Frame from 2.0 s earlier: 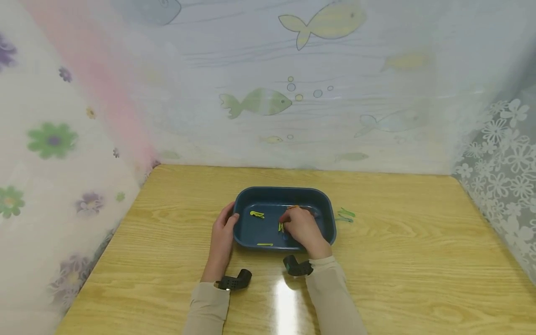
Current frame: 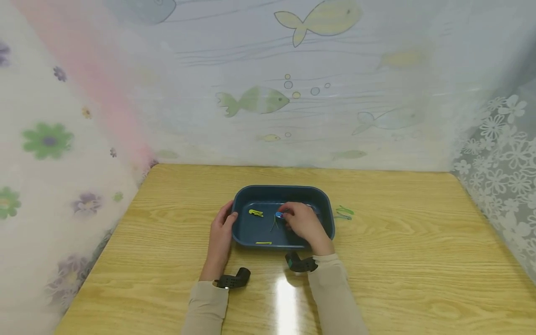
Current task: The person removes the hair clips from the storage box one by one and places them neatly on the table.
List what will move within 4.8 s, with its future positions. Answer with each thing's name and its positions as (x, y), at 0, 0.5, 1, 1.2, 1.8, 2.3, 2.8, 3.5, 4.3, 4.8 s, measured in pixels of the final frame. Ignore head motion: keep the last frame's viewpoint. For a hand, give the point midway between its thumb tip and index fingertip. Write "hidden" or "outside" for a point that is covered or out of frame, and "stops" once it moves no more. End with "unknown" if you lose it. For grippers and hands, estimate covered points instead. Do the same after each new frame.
blue hair clip: (279, 215) (282, 210) (283, 208) (284, 206) (286, 200) (294, 201) (308, 207) (328, 207) (336, 197) (343, 196)
right hand: (279, 213) (282, 208) (284, 205) (285, 204) (284, 203) (292, 201) (305, 200) (327, 196) (338, 191) (346, 190)

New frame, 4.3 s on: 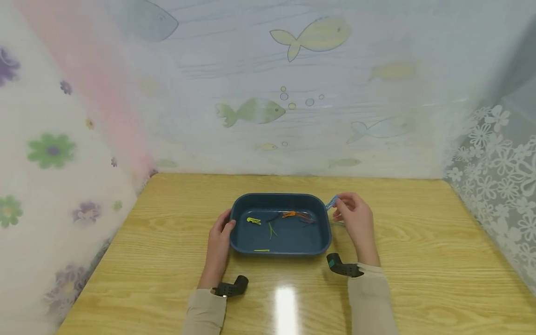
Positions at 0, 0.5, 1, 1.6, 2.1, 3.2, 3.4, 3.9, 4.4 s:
blue hair clip: (332, 203) (339, 202) (340, 203) (342, 205) (344, 206) (348, 210) (349, 212) stops
right hand: (334, 198) (341, 196) (344, 199) (345, 203) (348, 205) (353, 209) stops

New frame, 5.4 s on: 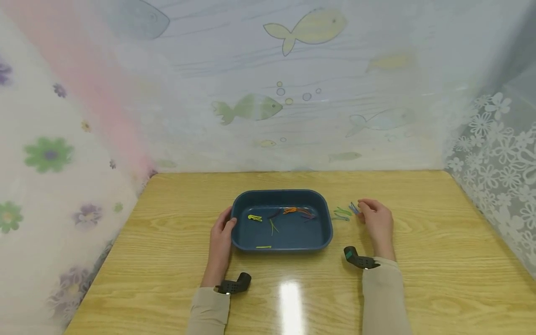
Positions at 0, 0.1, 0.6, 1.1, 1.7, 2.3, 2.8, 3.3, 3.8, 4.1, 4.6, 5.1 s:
pink hair clip: (307, 218) (307, 218) (307, 218) (307, 218) (307, 218) (307, 218) hidden hidden hidden hidden (293, 222) (291, 222)
right hand: (358, 201) (357, 199) (351, 195) (340, 194) (322, 196) (310, 201) (302, 205) (293, 210) (293, 218) (293, 222) (286, 227) (283, 225)

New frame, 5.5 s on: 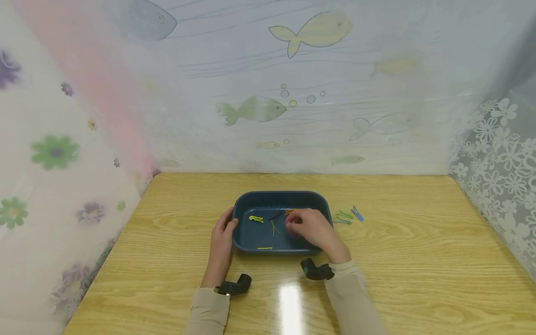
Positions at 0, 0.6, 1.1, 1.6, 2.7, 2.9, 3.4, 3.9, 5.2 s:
pink hair clip: (294, 221) (299, 221) (310, 216) (315, 214) (336, 202) (337, 201) (341, 203) (347, 208) (348, 211)
right hand: (285, 225) (295, 215) (308, 211) (310, 210) (329, 198) (334, 197) (341, 202) (349, 204) (350, 209)

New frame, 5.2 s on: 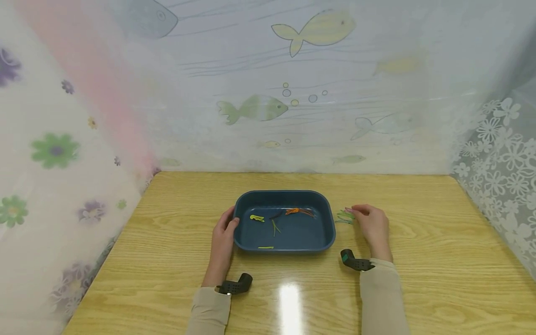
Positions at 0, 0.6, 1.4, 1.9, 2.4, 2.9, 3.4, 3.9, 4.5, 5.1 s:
left hand: (234, 211) (234, 212) (234, 212) (234, 211) (234, 196) (235, 202) stops
right hand: (351, 208) (350, 208) (353, 202) (350, 195) (339, 184) (326, 184) (310, 191) (296, 199) (302, 225) (306, 233)

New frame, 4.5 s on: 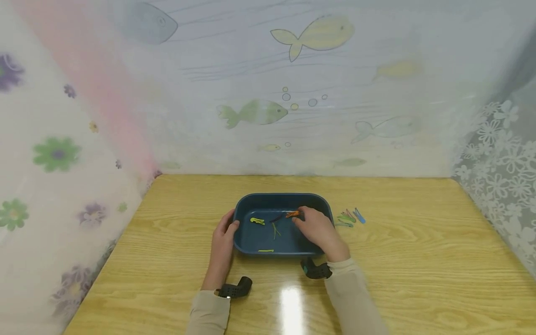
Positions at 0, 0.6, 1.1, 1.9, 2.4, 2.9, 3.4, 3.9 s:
orange hair clip: hidden hidden (298, 221) (297, 225) (301, 222) (308, 218) (310, 219) (315, 216)
right hand: (292, 213) (295, 221) (293, 226) (290, 223) (296, 214) (304, 209) (306, 209) (315, 208)

